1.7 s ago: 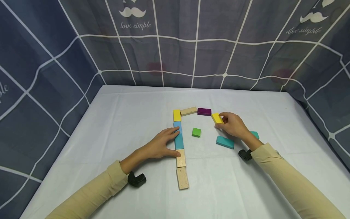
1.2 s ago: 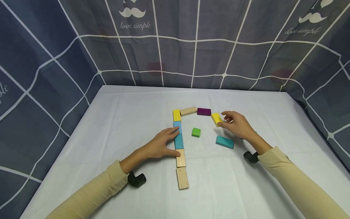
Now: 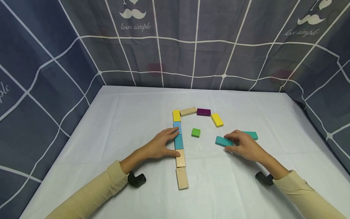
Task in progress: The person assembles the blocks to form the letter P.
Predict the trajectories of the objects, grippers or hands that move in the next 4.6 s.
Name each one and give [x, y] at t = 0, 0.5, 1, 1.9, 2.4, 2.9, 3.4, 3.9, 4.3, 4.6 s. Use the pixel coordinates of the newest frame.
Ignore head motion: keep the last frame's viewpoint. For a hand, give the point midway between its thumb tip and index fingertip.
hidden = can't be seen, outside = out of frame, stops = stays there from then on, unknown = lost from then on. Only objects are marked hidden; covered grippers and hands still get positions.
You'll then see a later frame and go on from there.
teal rectangular block: [224, 142] [222, 140] [212, 133] [211, 130] stops
right hand: [225, 145] [223, 142] [214, 135] [213, 132] [213, 131] [213, 130] [226, 130] [243, 132] [250, 135] [250, 135]

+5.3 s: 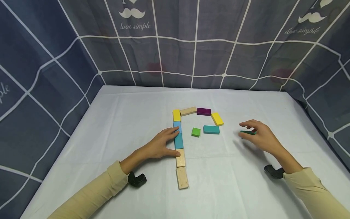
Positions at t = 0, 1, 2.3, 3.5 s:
small green square block: [196, 132] [196, 132] [187, 131] [185, 131]
right hand: [239, 130] [197, 133] [185, 132] [193, 128]

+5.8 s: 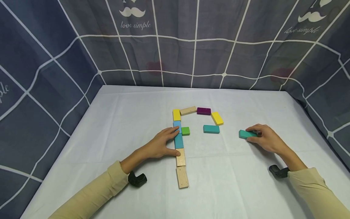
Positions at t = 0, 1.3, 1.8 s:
teal rectangular block: [248, 134] [198, 132] hidden
right hand: [247, 135] [195, 133] unknown

